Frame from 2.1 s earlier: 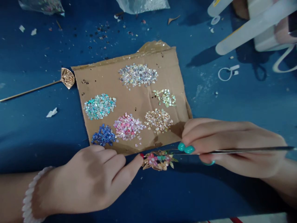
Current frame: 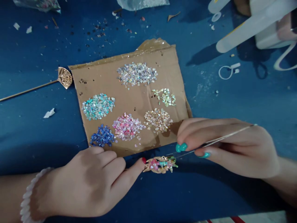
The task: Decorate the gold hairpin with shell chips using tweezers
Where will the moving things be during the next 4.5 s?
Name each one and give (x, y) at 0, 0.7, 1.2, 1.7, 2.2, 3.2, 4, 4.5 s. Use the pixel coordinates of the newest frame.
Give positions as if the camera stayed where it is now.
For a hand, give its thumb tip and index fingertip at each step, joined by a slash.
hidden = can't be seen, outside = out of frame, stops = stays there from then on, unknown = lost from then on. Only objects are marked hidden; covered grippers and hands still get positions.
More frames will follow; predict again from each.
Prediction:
left hand: (115, 174)/(142, 165) (115, 173)/(142, 164) (113, 174)/(143, 165) (116, 174)/(143, 164) (118, 175)/(143, 165) (119, 174)/(143, 164) (121, 175)/(142, 165) (121, 176)/(142, 165)

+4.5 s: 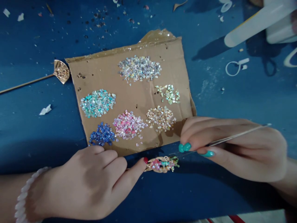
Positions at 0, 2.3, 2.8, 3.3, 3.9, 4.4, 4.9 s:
metal tweezers: (217, 141) hidden (220, 172) (220, 172) (220, 172) (219, 173) (228, 139)
gold hairpin with colorful shell flowers: (161, 164) (151, 151) stops
left hand: (121, 176)/(143, 165) (119, 177)/(136, 154) (120, 178)/(137, 154) (120, 177)/(136, 154) stops

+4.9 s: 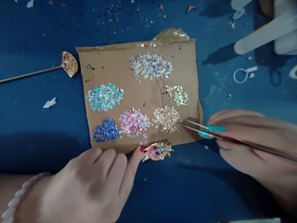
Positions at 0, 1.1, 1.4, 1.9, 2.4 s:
metal tweezers: (241, 142) (241, 91) (241, 89) (240, 87) (239, 84)
right hand: (205, 131)/(207, 135) (204, 92)/(199, 91) (203, 92)/(199, 89) (203, 90)/(200, 87) (199, 89)/(198, 84)

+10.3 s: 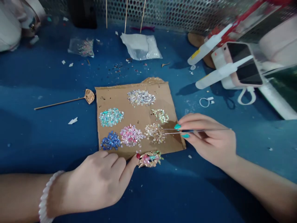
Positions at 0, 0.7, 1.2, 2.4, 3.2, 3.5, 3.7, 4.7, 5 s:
metal tweezers: (197, 131) (188, 118) (189, 119) (195, 118) (195, 107) (196, 108) stops
right hand: (180, 131)/(177, 131) (173, 120)/(170, 120) (175, 120)/(170, 121) (179, 119)/(176, 118) (182, 110)/(178, 110) (182, 111)/(178, 111) (181, 111)/(177, 112) (180, 112)/(177, 114) (181, 112)/(177, 115)

